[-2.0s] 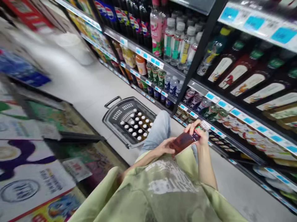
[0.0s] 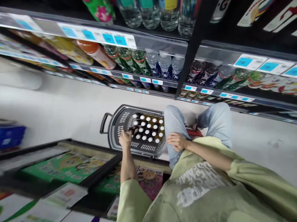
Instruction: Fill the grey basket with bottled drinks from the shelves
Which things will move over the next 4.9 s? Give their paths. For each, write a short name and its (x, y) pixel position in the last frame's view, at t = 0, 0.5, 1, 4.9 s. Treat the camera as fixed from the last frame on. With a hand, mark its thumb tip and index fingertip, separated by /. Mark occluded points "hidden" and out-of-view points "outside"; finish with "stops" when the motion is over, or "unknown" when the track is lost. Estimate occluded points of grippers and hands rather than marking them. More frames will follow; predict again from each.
left hand: (131, 131)/(126, 133) (136, 127)/(134, 128) (140, 128)/(135, 125) (185, 136)/(185, 129)
right hand: (172, 146)/(168, 148) (172, 146)/(170, 147) (172, 146)/(170, 146) (231, 150)/(231, 130)

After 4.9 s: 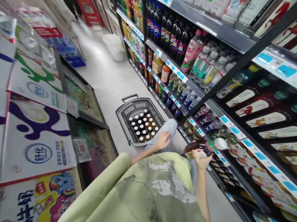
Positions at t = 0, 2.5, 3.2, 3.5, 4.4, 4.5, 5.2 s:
dark tea bottle with white cap: (203, 149) (179, 142) (178, 146) (173, 146) (146, 115) (142, 112) (140, 109)
left hand: (170, 140)/(173, 137) (177, 129)/(173, 133) (172, 131)/(170, 135) (170, 130)/(166, 133) (149, 112)/(144, 113) (145, 108)/(139, 109) (140, 107)/(135, 105)
right hand: (194, 148)/(201, 144) (184, 148)/(181, 144) (186, 148)/(176, 151) (180, 148)/(173, 151) (159, 137)/(157, 135) stops

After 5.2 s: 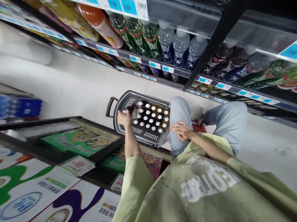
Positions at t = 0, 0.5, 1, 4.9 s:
dark tea bottle with white cap: (130, 110) (137, 109) (141, 111) hidden
left hand: (128, 110)/(122, 112) (138, 110)/(133, 112) (144, 111)/(144, 110) (193, 137)/(196, 137)

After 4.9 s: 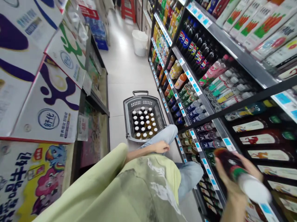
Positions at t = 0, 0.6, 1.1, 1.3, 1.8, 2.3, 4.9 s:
dark tea bottle with white cap: hidden (175, 160) (172, 155) (171, 155) (171, 152) (168, 155) (140, 108)
left hand: (166, 151)/(168, 152) (177, 147)/(178, 148) (178, 145)/(176, 145) (177, 146)/(176, 147) (176, 146)/(175, 144) (173, 141)/(169, 139) (143, 109)/(141, 106)

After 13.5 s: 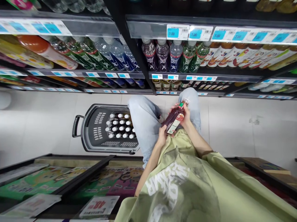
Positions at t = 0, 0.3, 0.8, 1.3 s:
left hand: (167, 124)/(173, 126) (170, 123)/(170, 120) (169, 125)/(176, 124) (171, 125)/(172, 120)

